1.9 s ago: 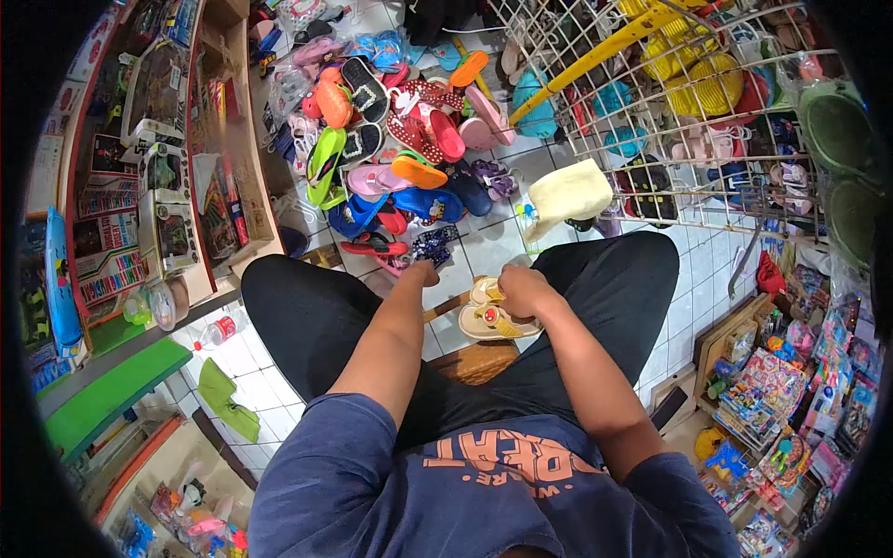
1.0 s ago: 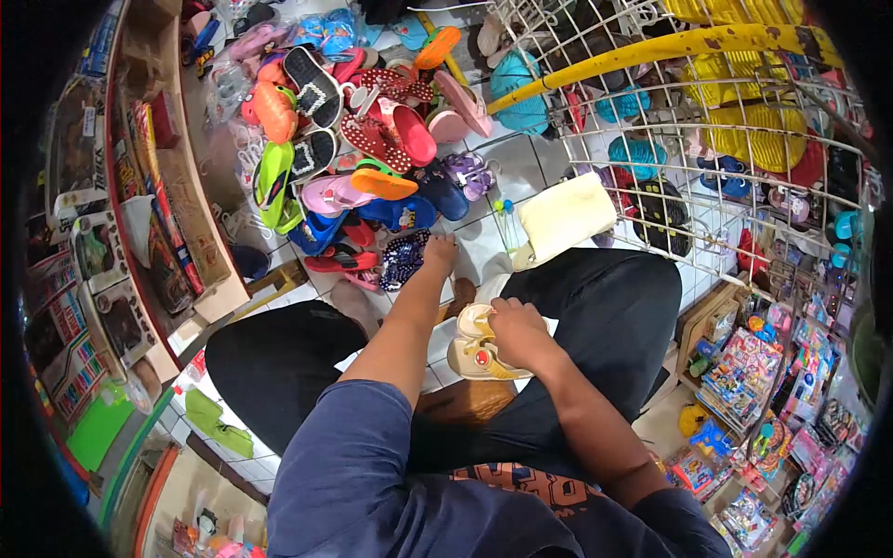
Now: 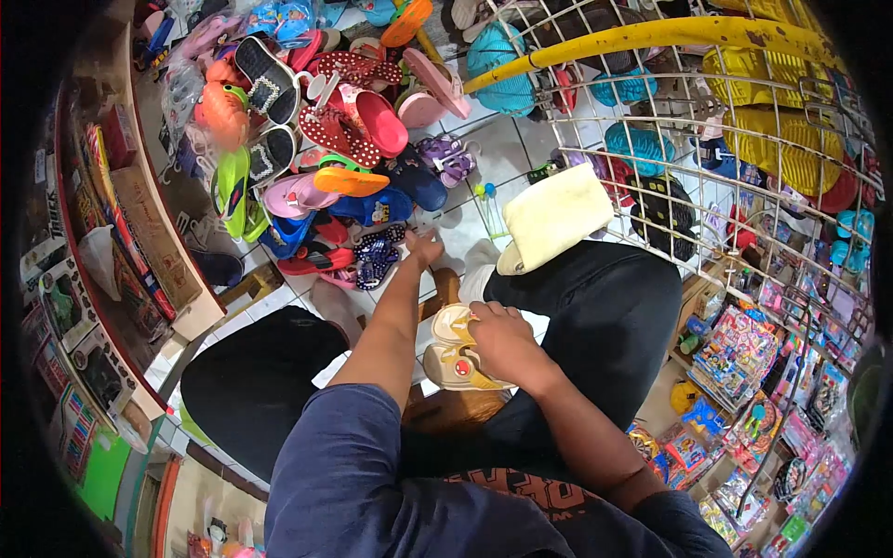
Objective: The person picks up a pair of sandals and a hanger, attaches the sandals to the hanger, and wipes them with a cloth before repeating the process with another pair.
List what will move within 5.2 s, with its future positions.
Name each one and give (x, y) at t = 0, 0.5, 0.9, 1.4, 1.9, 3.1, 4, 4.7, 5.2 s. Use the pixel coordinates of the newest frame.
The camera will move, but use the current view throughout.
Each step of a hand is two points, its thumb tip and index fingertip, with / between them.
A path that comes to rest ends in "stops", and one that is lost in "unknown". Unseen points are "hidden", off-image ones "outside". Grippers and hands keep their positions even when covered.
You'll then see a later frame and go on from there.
beige sandal with yellow strap: (460, 368) (459, 366) (459, 366) (457, 357) (427, 333) (433, 368) (433, 315) (427, 365) (424, 364)
beige sandal with yellow strap: (456, 324) (454, 322) (453, 322) (451, 322) (451, 309) (483, 335) (507, 317) (493, 329) (492, 327)
white plastic sandal hanger: (427, 232) (418, 243) (412, 255) (408, 239) (378, 317) (325, 363) (506, 333) (470, 356) (471, 355)
left hand: (441, 247)/(434, 231) (431, 265)/(423, 260) (416, 273)/(410, 273) (399, 262)/(402, 262) (387, 373)/(371, 324) (355, 422)/(329, 370) (490, 413)/(498, 376) (465, 384)/(423, 392) (464, 381)/(395, 370)
right hand: (483, 349)/(476, 333) (482, 345)/(474, 331) (482, 345)/(474, 329) (477, 336)/(474, 320) (464, 321)/(475, 315) (477, 363)/(489, 358) (479, 349)/(493, 335) (480, 363)/(478, 354) (483, 358)/(482, 352)

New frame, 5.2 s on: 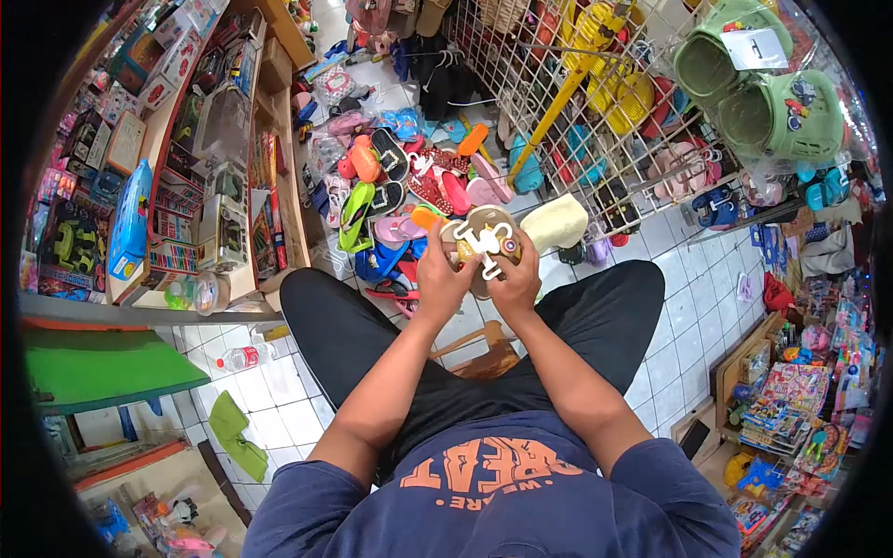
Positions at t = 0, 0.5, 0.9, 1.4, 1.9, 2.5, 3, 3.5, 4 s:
beige sandal with yellow strap: (458, 244) (462, 260) (460, 263) (471, 251) (469, 242) (461, 250) (463, 255) (450, 237) (423, 220)
beige sandal with yellow strap: (498, 237) (487, 248) (484, 262) (504, 244) (504, 234) (499, 231) (498, 245) (486, 239) (461, 236)
left hand: (479, 256)/(443, 219) (472, 270)/(468, 238) (475, 277)/(466, 250) (472, 255)/(467, 245) (496, 287)/(495, 258) (493, 294)/(493, 260) (490, 297)/(493, 288) (475, 269)/(463, 275) (443, 246)/(434, 242)
right hand: (495, 268)/(493, 256) (492, 279)/(484, 266) (488, 284)/(482, 271) (494, 265)/(503, 255) (491, 265)/(507, 245) (491, 270)/(501, 248) (493, 277)/(494, 255) (490, 264)/(490, 252) (491, 268)/(480, 262)

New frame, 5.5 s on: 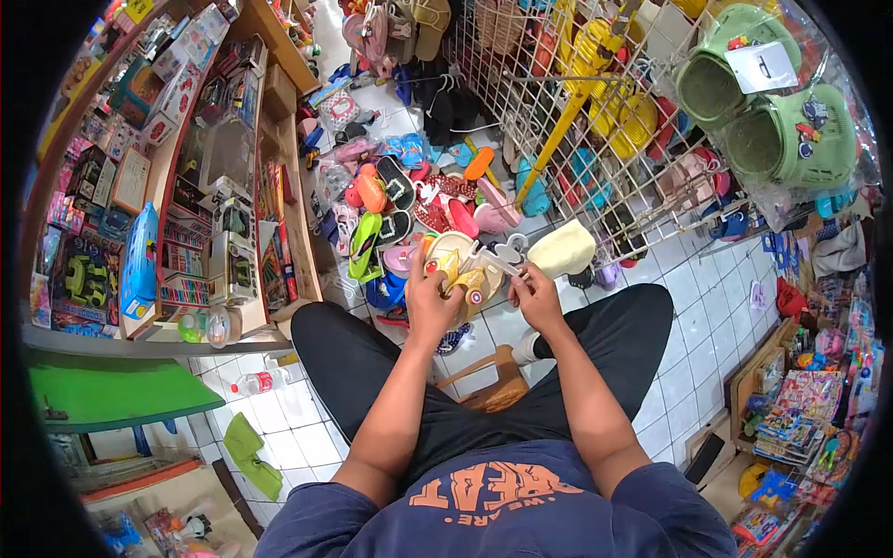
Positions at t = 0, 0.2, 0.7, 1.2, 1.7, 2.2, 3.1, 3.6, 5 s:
beige sandal with yellow strap: (445, 259) (445, 256) (456, 264) (462, 270) (462, 269) (464, 268) (481, 281) (482, 314) (449, 334)
beige sandal with yellow strap: (477, 287) (475, 283) (479, 293) (484, 300) (484, 298) (486, 298) (501, 316) (518, 332) (526, 307)
white plastic sandal hanger: (502, 259) (497, 257) (492, 268) (493, 265) (493, 270) (498, 270) (520, 265) (515, 271) (471, 278)
left hand: (455, 286)/(445, 281) (452, 285)/(443, 280) (461, 295)/(457, 283) (470, 301)/(466, 290) (468, 298)/(465, 289) (472, 297)/(469, 287) (489, 307)/(482, 297) (473, 296)/(470, 310) (466, 289)/(462, 281)
right hand: (515, 278)/(513, 275) (511, 278)/(511, 274) (507, 288)/(508, 290) (505, 284)/(507, 288) (502, 292)/(505, 294) (499, 286)/(504, 290) (507, 274)/(527, 277) (509, 284)/(529, 280) (534, 260)/(522, 265)

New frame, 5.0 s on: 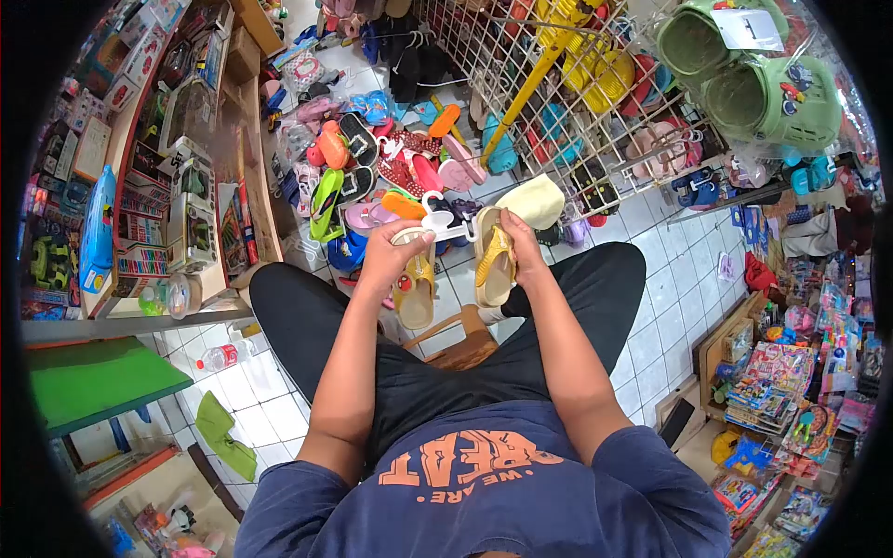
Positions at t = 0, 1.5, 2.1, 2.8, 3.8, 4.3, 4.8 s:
beige sandal with yellow strap: (414, 286) (419, 280) (427, 248) (425, 253) (439, 259) (439, 243) (441, 245)
beige sandal with yellow strap: (494, 258) (468, 258) (468, 268) (464, 266) (469, 275) stops
white plastic sandal hanger: (437, 226) (445, 230) (451, 236) (445, 241) (456, 239) (465, 232) (478, 227)
left hand: (432, 237)/(428, 230) (437, 238)/(433, 233) (442, 241)/(438, 228) (434, 236)/(437, 235) (448, 255)/(447, 227) (451, 248)/(445, 211) (451, 244)/(436, 212)
right hand: (502, 210)/(489, 215) (478, 230)/(474, 223) (464, 247)/(466, 238) (468, 255)/(463, 236) (468, 242)/(471, 240) (480, 233)/(480, 232) (493, 221)/(489, 230)

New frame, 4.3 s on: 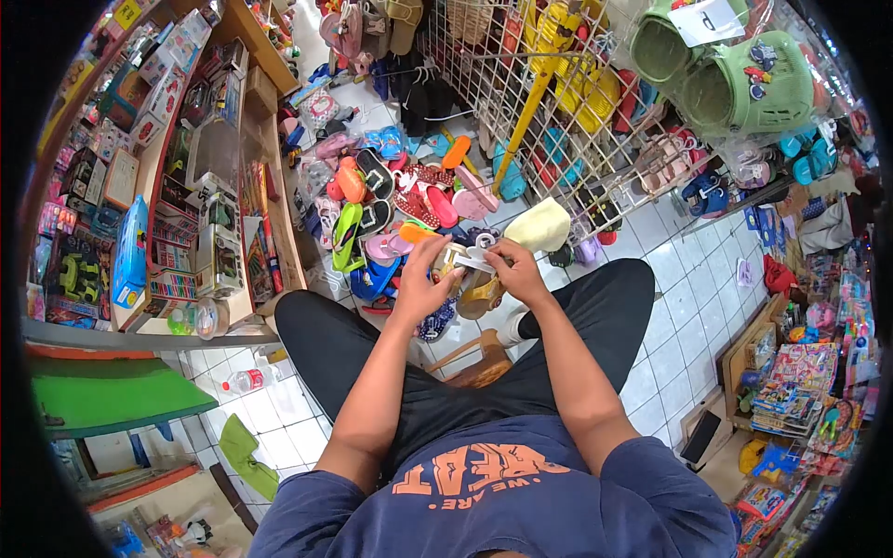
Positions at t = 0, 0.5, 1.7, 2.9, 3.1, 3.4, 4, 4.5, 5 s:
beige sandal with yellow strap: (448, 268) (450, 270) (440, 296) (460, 330) (456, 330) (453, 333) (440, 342) (442, 317) (442, 328)
beige sandal with yellow strap: (479, 293) (483, 294) (501, 317) (498, 338) (490, 342) (494, 343) (478, 355) (472, 257) (480, 283)
white plastic sandal hanger: (473, 257) (484, 251) (475, 268) (471, 269) (468, 272) (466, 272) (478, 282) (500, 236) (489, 245)
left hand: (459, 272)/(451, 238) (459, 268)/(445, 239) (445, 260)/(454, 261) (482, 303)/(488, 285) (475, 308)/(486, 291) (477, 312)/(490, 298) (465, 329)/(481, 318) (460, 288)/(469, 274) (466, 308)/(479, 293)
right hand: (486, 256)/(487, 256) (497, 245)/(495, 253) (486, 261)/(489, 260) (479, 264)/(480, 270) (484, 268)/(483, 263) (478, 273)/(478, 266) (486, 290)/(479, 278) (503, 246)/(506, 238) (494, 255)/(498, 242)

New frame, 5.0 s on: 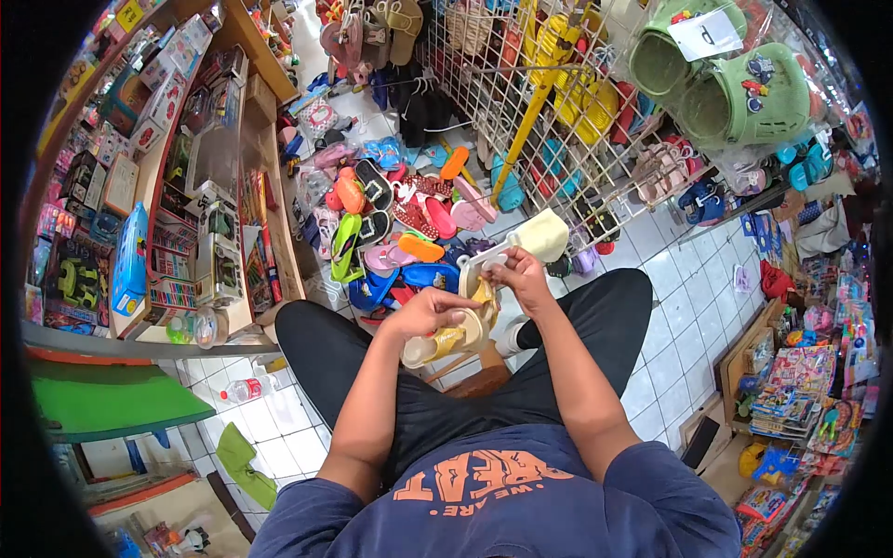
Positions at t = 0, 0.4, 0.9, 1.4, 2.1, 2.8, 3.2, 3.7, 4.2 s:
beige sandal with yellow strap: (442, 339) (440, 322) (435, 297) (430, 288) (430, 287) (439, 295) stops
beige sandal with yellow strap: (480, 294) (464, 267) (423, 239) (406, 235) (400, 235) (425, 235) stops
white plastic sandal hanger: (488, 257) (529, 252) (490, 253) (474, 267) (483, 260) (480, 273) (478, 271) stops
left hand: (467, 319)/(479, 304) (456, 297)/(463, 281) (433, 269)/(431, 250) (426, 262)/(421, 245) (422, 260)/(415, 242) (438, 270)/(440, 251) (439, 269)/(440, 251) (445, 273)/(446, 255) (450, 272)/(444, 252)
right hand: (494, 267)/(498, 254) (522, 247)/(523, 237) (507, 263)/(498, 257) (485, 272)/(487, 255) (492, 263)/(497, 258) (475, 283)/(476, 281) (472, 280)/(471, 273) (472, 280)/(473, 271) (475, 273)/(479, 259)

